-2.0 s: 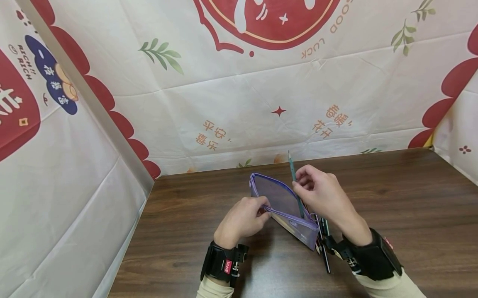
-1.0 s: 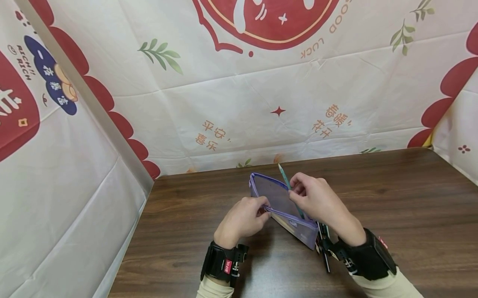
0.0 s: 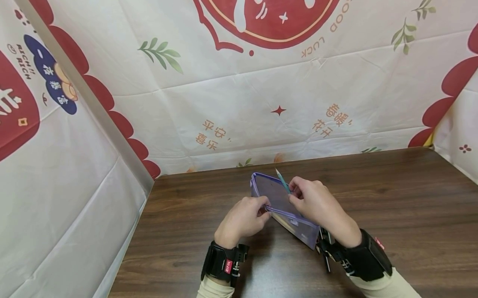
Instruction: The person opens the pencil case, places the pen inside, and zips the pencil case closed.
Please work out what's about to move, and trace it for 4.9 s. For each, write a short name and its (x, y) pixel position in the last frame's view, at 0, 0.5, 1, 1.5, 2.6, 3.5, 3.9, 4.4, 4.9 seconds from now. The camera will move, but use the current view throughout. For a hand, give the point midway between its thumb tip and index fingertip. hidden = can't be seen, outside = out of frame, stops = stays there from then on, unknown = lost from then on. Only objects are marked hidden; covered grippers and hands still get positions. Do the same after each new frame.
teal pencil: (291, 196) (281, 199) (277, 205) stops
right hand: (297, 195) (297, 196) (299, 193) (314, 187) (330, 192) (330, 199) (329, 203) stops

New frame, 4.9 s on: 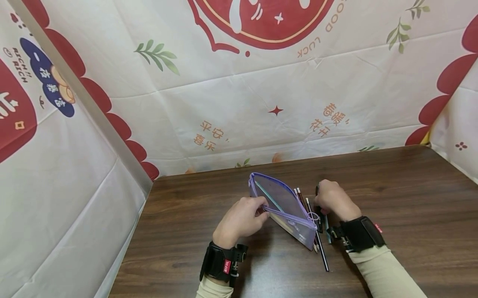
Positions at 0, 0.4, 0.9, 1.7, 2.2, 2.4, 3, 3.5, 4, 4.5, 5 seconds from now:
black pen: (319, 209) (318, 209) (318, 209) (316, 205) (315, 198) (314, 197) (314, 192) (314, 189) (313, 188) (313, 184) (313, 181)
right hand: (327, 203) (325, 206) (325, 205) (323, 202) (321, 194) (321, 194) (319, 188) (319, 184) (320, 183) (320, 180) (319, 178)

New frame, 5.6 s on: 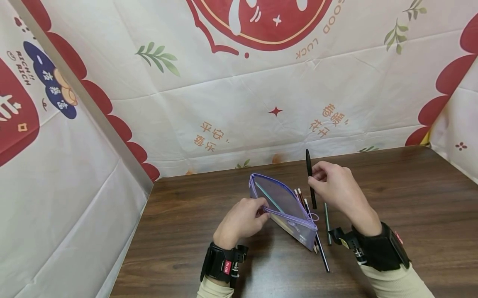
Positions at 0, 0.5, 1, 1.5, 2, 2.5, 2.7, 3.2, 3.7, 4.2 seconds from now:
black pen: (311, 179) (310, 177) (309, 176) (307, 176) (306, 178) (304, 180) (301, 181) (299, 182) (296, 185) (294, 189)
right hand: (318, 176) (318, 174) (317, 174) (316, 175) (314, 176) (311, 178) (309, 179) (306, 180) (303, 183) (300, 188)

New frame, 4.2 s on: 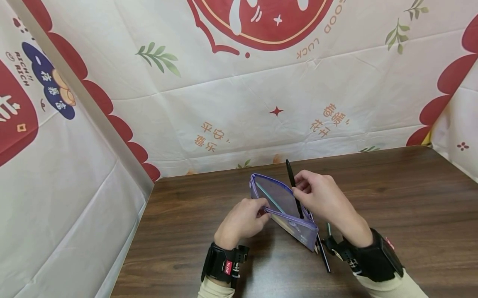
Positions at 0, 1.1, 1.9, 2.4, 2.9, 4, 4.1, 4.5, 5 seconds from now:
black pen: (295, 190) (291, 193) (290, 196) (291, 198) (287, 212) stops
right hand: (301, 188) (296, 193) (296, 196) (296, 197) (296, 199) (308, 191) (311, 190) (323, 188) (333, 195)

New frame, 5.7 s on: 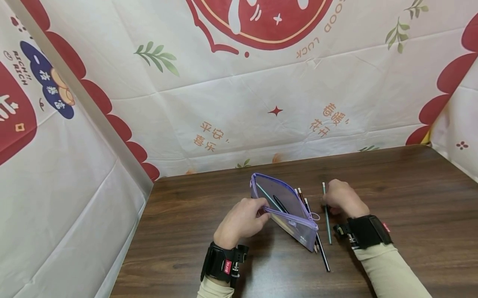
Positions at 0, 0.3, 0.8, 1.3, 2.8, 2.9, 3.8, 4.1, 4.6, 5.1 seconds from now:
teal pencil with eraser: (327, 213) (327, 213) (328, 210) (327, 200) (323, 166) (325, 163) (304, 171) (297, 177) (293, 182) (290, 187)
right hand: (334, 201) (332, 201) (332, 200) (331, 190) (335, 158) (337, 155) (314, 164) (307, 172) (300, 179) (296, 187)

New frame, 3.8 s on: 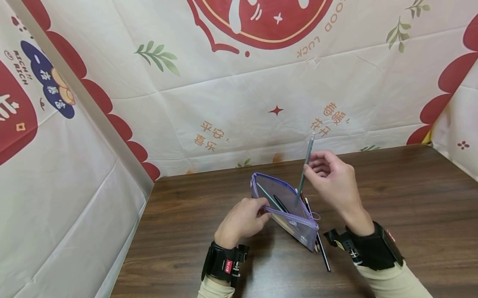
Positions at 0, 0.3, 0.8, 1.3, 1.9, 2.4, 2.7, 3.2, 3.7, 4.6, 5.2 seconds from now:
teal pencil with eraser: (305, 171) (298, 177) (293, 182) (290, 187) (281, 205) stops
dark striped pencil with white eraser: (318, 235) (318, 235) (318, 235) (318, 235) (318, 235) (318, 235) (318, 235) (318, 235) (318, 235) (325, 232) (323, 220)
right hand: (315, 164) (307, 172) (301, 179) (296, 186) (295, 189) (300, 186) (304, 185) (311, 192) (320, 202) (321, 208) (320, 200)

